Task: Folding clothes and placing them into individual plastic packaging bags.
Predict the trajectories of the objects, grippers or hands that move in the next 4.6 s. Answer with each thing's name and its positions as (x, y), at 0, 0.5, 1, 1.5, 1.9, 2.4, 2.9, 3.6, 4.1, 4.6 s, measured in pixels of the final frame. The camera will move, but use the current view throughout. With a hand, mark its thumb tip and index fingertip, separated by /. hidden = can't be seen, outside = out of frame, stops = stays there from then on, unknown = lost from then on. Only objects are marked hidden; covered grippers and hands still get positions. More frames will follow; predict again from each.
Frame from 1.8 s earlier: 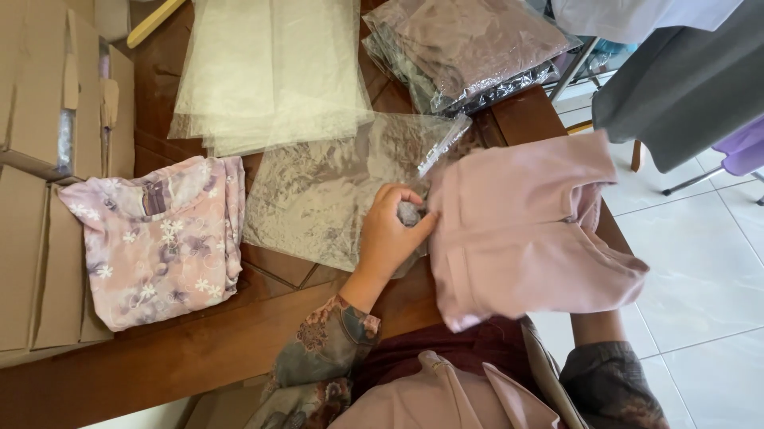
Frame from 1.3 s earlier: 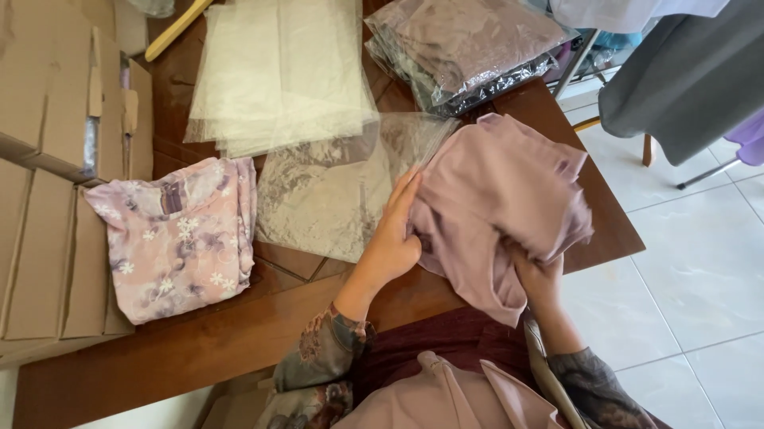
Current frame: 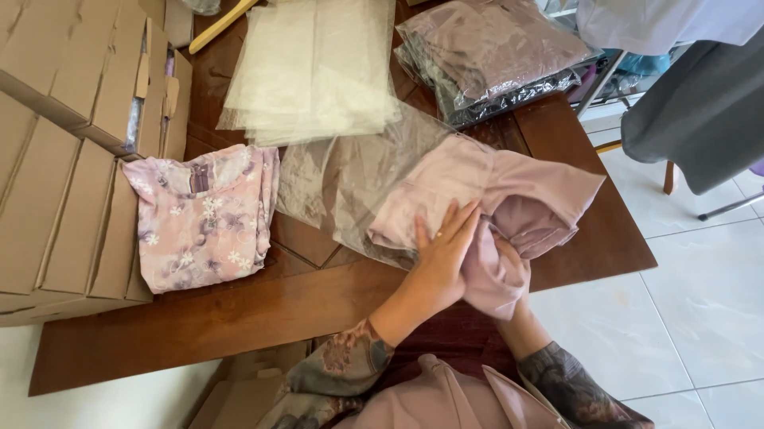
plain pink folded garment: (480, 212) (448, 214) (473, 218) (450, 206) (436, 200) (393, 189) (426, 200) (416, 212) (395, 212) (394, 213)
clear plastic packaging bag: (380, 188) (374, 191) (399, 188) (403, 197) (402, 192) (401, 190) (457, 196) (456, 207) (433, 210) (430, 212)
left hand: (455, 258)/(475, 205) (431, 266)/(461, 198) (455, 298)/(486, 232) (481, 286)/(508, 220) (462, 278)/(490, 223) (470, 282)/(505, 221) (532, 288)/(585, 231) (338, 247)/(322, 215) (405, 264)/(384, 201) (411, 243)/(392, 189)
right hand: (490, 240)/(491, 225) (470, 248)/(479, 223) (495, 244)/(492, 227) (481, 246)/(472, 226) (472, 244)/(467, 227) (457, 239)/(461, 217) (463, 228)/(465, 219) (458, 218)/(462, 224) (436, 218)/(437, 224) (556, 276)/(521, 249)

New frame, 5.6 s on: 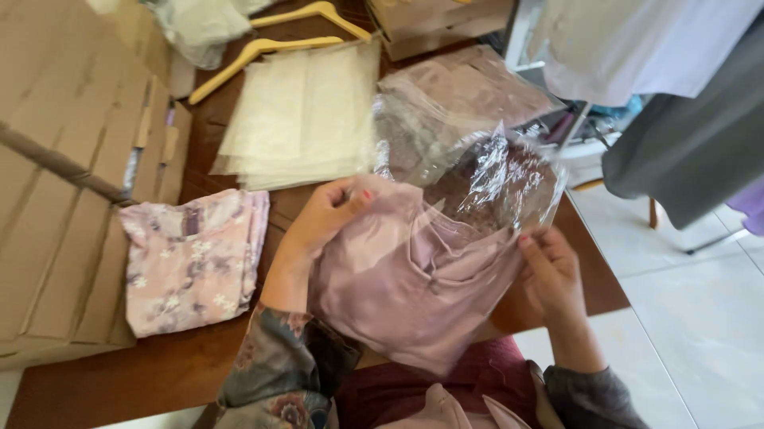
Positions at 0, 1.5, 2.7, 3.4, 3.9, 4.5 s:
plain pink folded garment: (412, 274) (386, 253) (401, 262) (388, 248) stops
clear plastic packaging bag: (436, 244) (383, 227) (401, 262) (390, 248) stops
left hand: (379, 204)/(384, 192) (268, 220)/(286, 204) (322, 221)/(322, 236) (370, 218)/(349, 183) (376, 227)/(360, 197) (376, 226)/(361, 196)
right hand: (522, 240)/(518, 236) (490, 184)/(474, 166) (438, 189)/(441, 198) (397, 219)/(399, 185) (392, 233)/(396, 198) (392, 232)/(396, 199)

